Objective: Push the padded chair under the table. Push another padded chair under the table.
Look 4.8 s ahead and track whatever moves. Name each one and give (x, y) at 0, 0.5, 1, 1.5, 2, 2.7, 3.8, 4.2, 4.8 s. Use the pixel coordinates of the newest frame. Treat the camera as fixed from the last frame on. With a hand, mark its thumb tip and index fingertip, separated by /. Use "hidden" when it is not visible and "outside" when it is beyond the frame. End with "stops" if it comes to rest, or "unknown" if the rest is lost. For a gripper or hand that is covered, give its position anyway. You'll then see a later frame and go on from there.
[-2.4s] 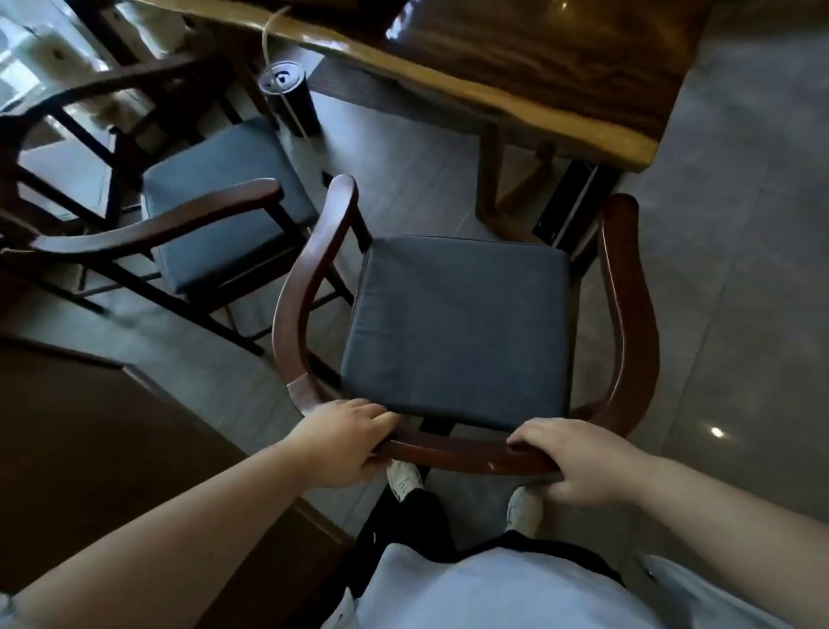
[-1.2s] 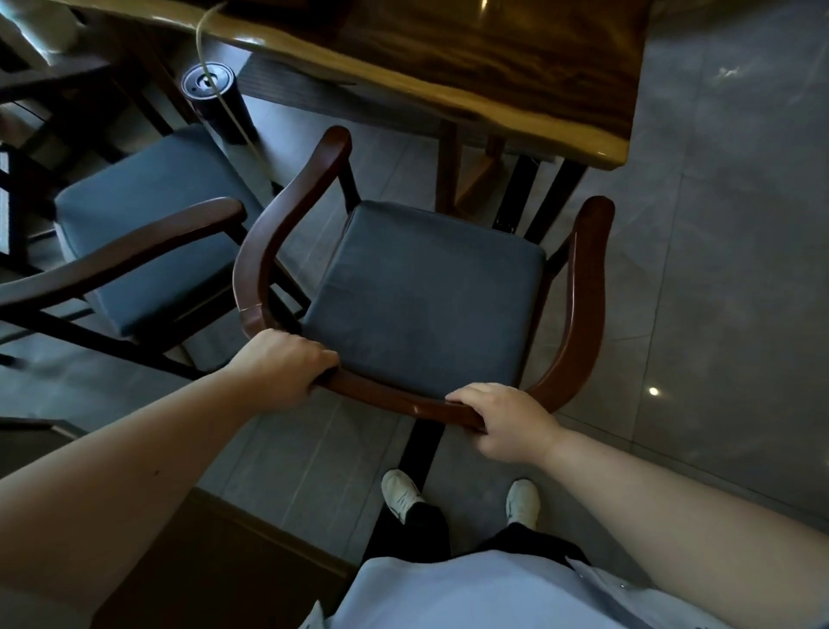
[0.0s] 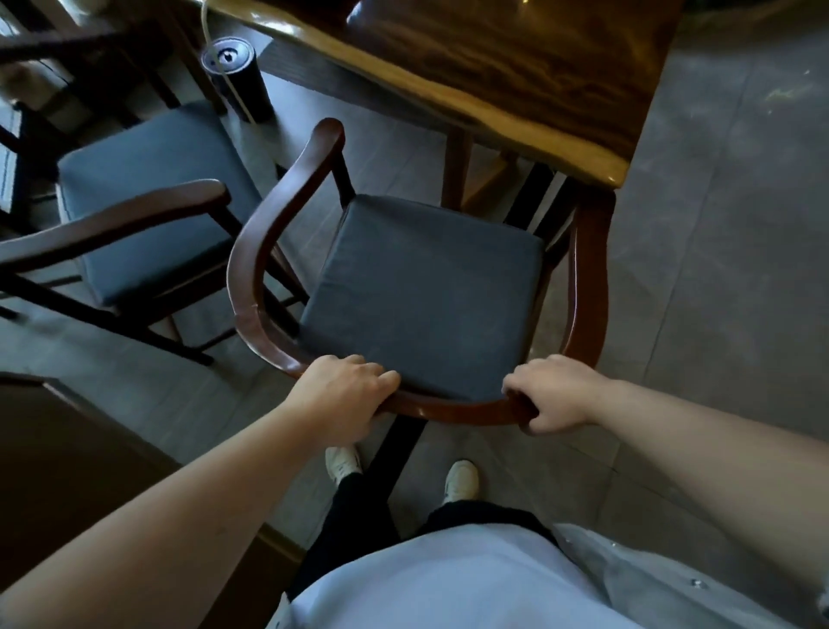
wooden armchair with blue-gray padded seat: (422, 296) (404, 285) (390, 263) (174, 169) stops
wooden armchair with blue-gray padded seat: (158, 205) (158, 205) (158, 205) (158, 205) (158, 205) (158, 205) (153, 180) (180, 173) (110, 137)
left hand: (377, 402)/(385, 389) (318, 374)/(330, 371) (291, 328)/(307, 324) (248, 318)/(260, 290) (114, 252)/(113, 224) outside (3, 264)/(7, 256) (77, 243)/(84, 238) outside
right hand: (525, 425)/(510, 400) (447, 423)/(418, 385) (388, 381)/(379, 358) (312, 347)/(339, 302) (200, 255)/(204, 221) (48, 222)/(55, 195) (110, 251)/(103, 238) (207, 218)/(196, 213) (40, 195)/(45, 172)

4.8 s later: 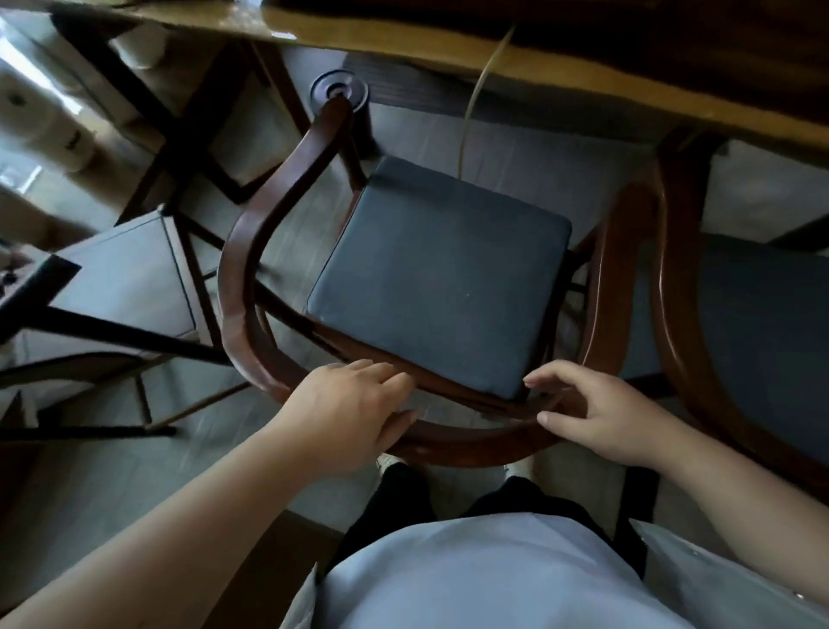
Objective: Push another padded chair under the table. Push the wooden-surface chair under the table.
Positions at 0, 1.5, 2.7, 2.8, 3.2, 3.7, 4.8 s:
wooden armchair with blue-gray padded seat: (443, 275) (450, 264) (440, 265) (438, 264) (441, 267) (439, 255) (439, 255)
left hand: (418, 410)/(404, 395) (387, 415)/(388, 392) (363, 406)/(361, 383) (359, 405)/(359, 382) (361, 411)/(358, 391) (241, 357)/(246, 324) outside
right hand: (537, 419)/(523, 382) (550, 432)/(523, 399) (497, 434)/(495, 406) (494, 433)/(494, 405) (494, 442)/(486, 406) (334, 392)/(340, 320) (46, 291)/(19, 252)

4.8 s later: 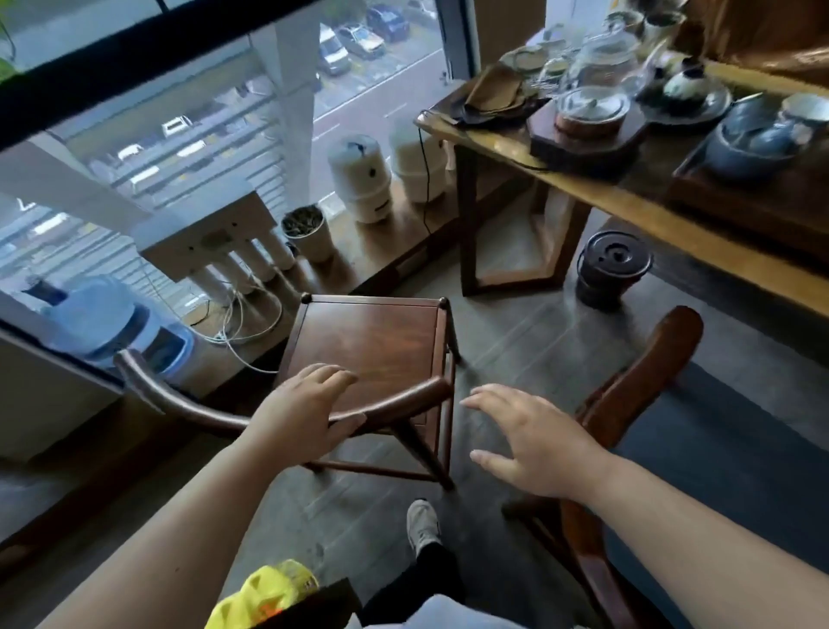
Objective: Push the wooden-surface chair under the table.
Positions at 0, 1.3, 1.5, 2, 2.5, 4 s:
wooden chair with bare wooden seat: (367, 357) (400, 361) (410, 361) (405, 355) (435, 337) (486, 340)
left hand: (362, 419)/(355, 378) (324, 437)/(325, 431) (347, 445)/(349, 422) (298, 422)/(298, 419) (308, 363)/(309, 361) (353, 320)/(358, 318)
right hand: (470, 449)/(459, 396) (449, 425)/(444, 417) (474, 427)/(468, 419) (428, 426)/(437, 428) (416, 411)/(426, 409) (424, 395)/(438, 387)

